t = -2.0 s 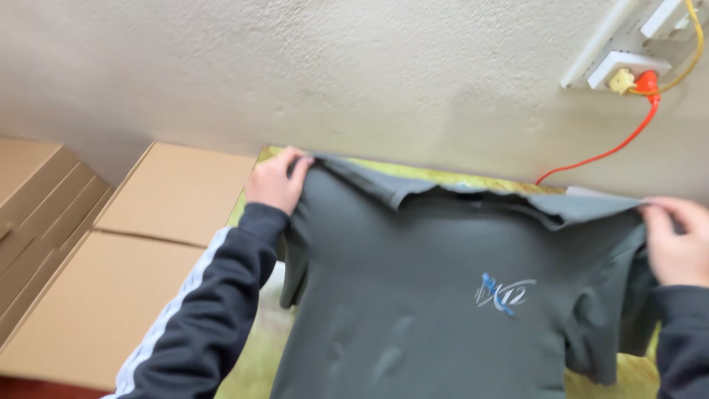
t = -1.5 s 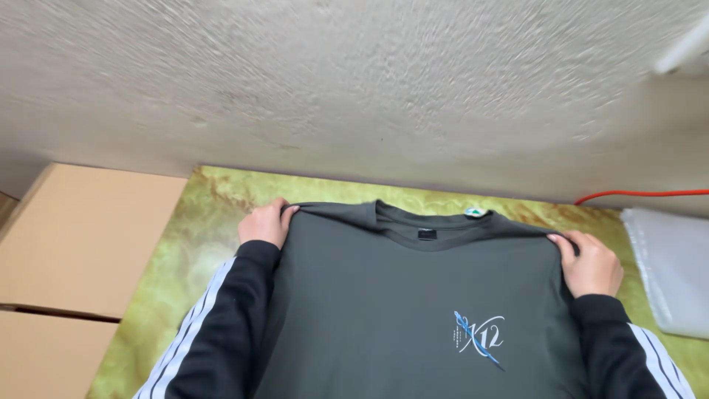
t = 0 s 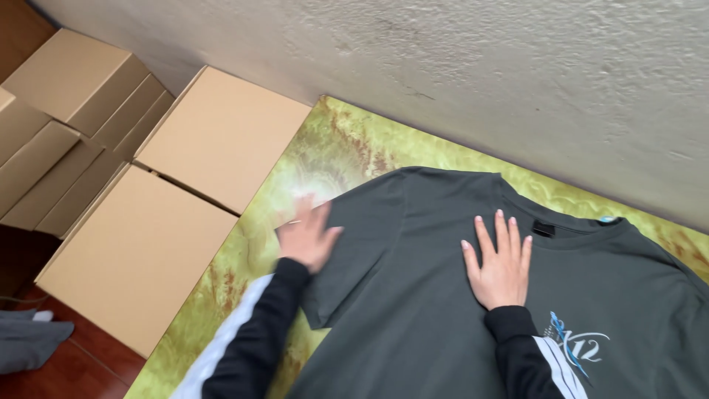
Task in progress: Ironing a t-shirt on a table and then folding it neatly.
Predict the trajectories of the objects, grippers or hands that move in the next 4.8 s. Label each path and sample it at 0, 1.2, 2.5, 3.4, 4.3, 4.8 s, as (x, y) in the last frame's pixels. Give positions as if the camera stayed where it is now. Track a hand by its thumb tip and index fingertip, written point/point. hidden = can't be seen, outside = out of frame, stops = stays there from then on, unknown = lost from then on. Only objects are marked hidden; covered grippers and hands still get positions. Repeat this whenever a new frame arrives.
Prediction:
dark gray t-shirt with logo: (476, 344) outside (474, 389) outside outside outside
left hand: (340, 231)/(327, 202) outside/(284, 394) outside outside (391, 357)/(385, 315) (386, 357)/(384, 315)
right hand: (463, 246)/(477, 220) outside outside outside outside outside

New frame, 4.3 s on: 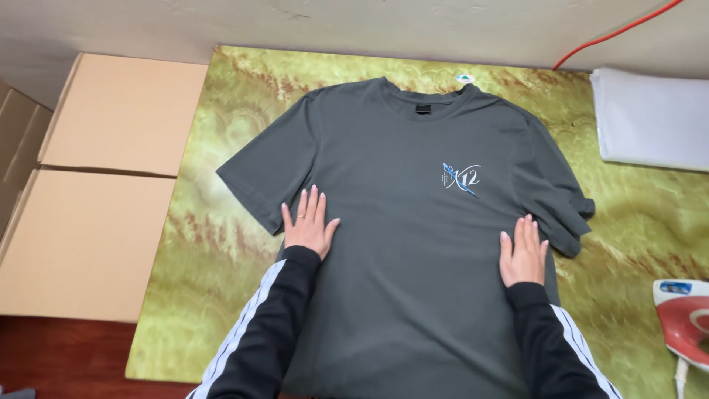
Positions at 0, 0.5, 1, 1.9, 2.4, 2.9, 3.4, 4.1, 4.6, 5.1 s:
dark gray t-shirt with logo: (415, 244) (415, 244) (405, 228) (409, 233) (409, 233) (409, 233) (409, 233) (409, 233) (390, 236) (402, 239)
left hand: (338, 221)/(323, 196) (333, 220)/(320, 191) (247, 362)/(230, 359) (318, 180)/(308, 157) (355, 102)/(347, 82) (362, 107)/(354, 79) (312, 311)/(288, 278) (428, 263)/(423, 228) (515, 153)/(516, 134) (523, 149)/(522, 128)
right hand: (502, 235)/(520, 219) (506, 239)/(521, 215) (549, 390)/outside (530, 183)/(554, 161) (485, 112)/(494, 94) (491, 115)/(502, 94) (526, 336)/(546, 315) (592, 228)/(597, 217) (568, 195)/(580, 197) (631, 208)/(670, 199)

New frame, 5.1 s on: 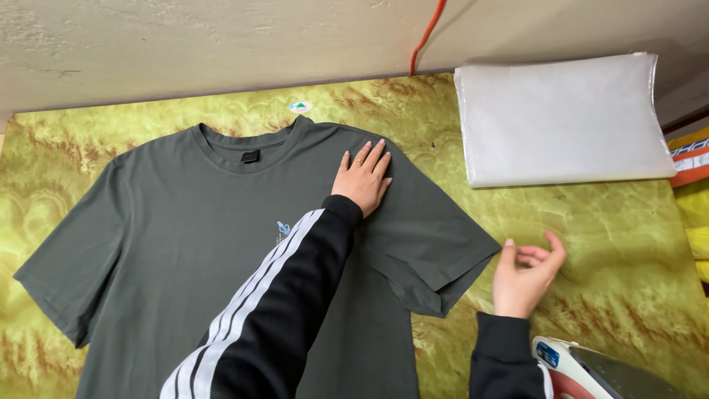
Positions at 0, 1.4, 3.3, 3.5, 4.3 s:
red and white iron: (600, 378) (600, 378) outside outside (21, 325)
left hand: (389, 181)/(388, 155) outside/(171, 382) (121, 390)/(102, 366) (62, 384)/(45, 362) (109, 269)/(76, 244)
right hand: (510, 245)/(549, 233) outside/(320, 397) outside outside outside

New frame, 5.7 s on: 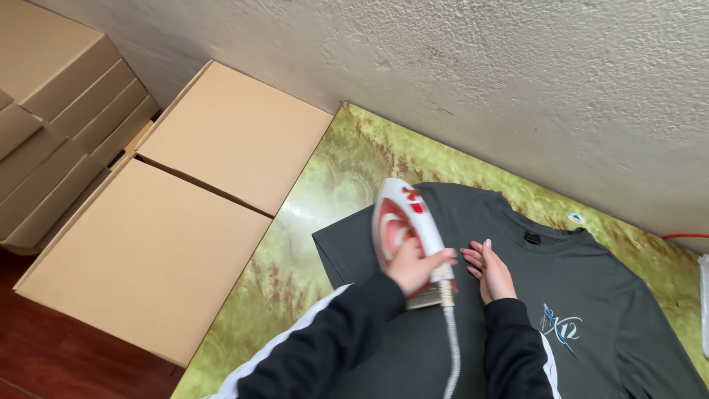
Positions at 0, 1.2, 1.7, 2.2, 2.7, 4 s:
red and white iron: (410, 242) (449, 264) (585, 320) (625, 357) (620, 333) (444, 257)
left hand: (456, 252)/(440, 248) (414, 232)/(411, 209) (409, 226)/(409, 196) (519, 268)/(525, 243) (683, 381)/(643, 367) (359, 308)/(351, 299)
right hand: (488, 239)/(473, 243) (462, 248)/(455, 253) (617, 320)/(603, 323) outside/(694, 363) (645, 385)/(626, 375) (458, 255)/(454, 260)

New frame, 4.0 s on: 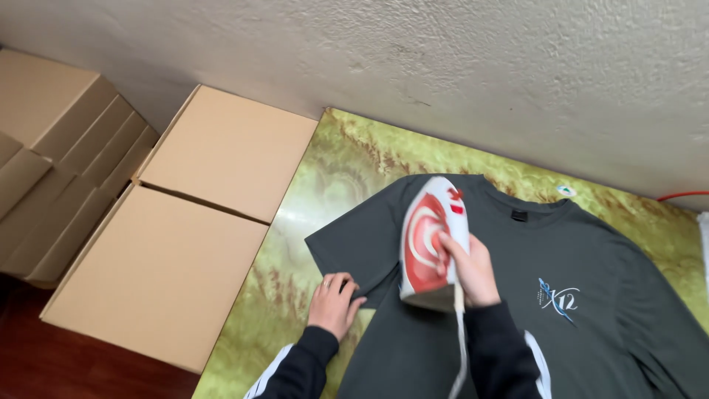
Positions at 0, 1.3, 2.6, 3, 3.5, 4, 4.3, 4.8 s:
red and white iron: (434, 242) outside (387, 361) (370, 355) outside outside outside outside
left hand: (361, 298)/(353, 290) (379, 323)/(377, 287) (388, 393)/(389, 384) (350, 373)/(351, 352) (320, 375)/(324, 348) (332, 376)/(331, 341) (344, 377)/(335, 349) outside
right hand: (445, 237)/(442, 243) outside outside (479, 378)/(477, 361) outside/(345, 397) outside outside outside

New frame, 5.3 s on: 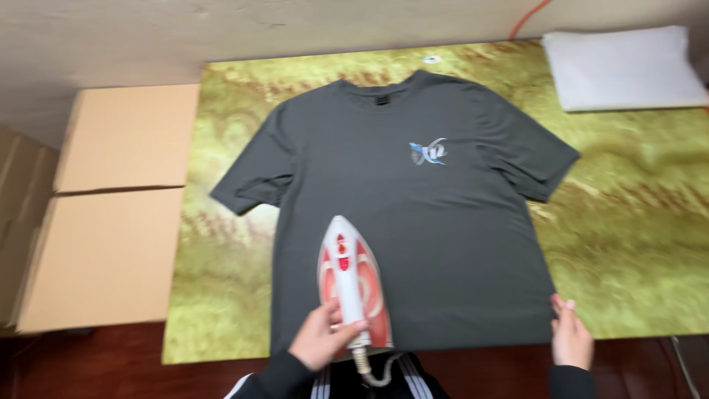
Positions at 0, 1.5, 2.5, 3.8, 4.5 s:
red and white iron: (352, 286) (450, 330) (529, 306) (404, 296) (548, 145)
left hand: (359, 329)/(357, 304) (278, 333)/(273, 310) (571, 348)/(552, 332) (421, 362)/(419, 337) (469, 153)/(470, 136)
right hand: (571, 304)/(555, 301) (456, 353)/(464, 333) (602, 313)/(564, 309) (495, 318)/(462, 315) (563, 130)/(556, 132)

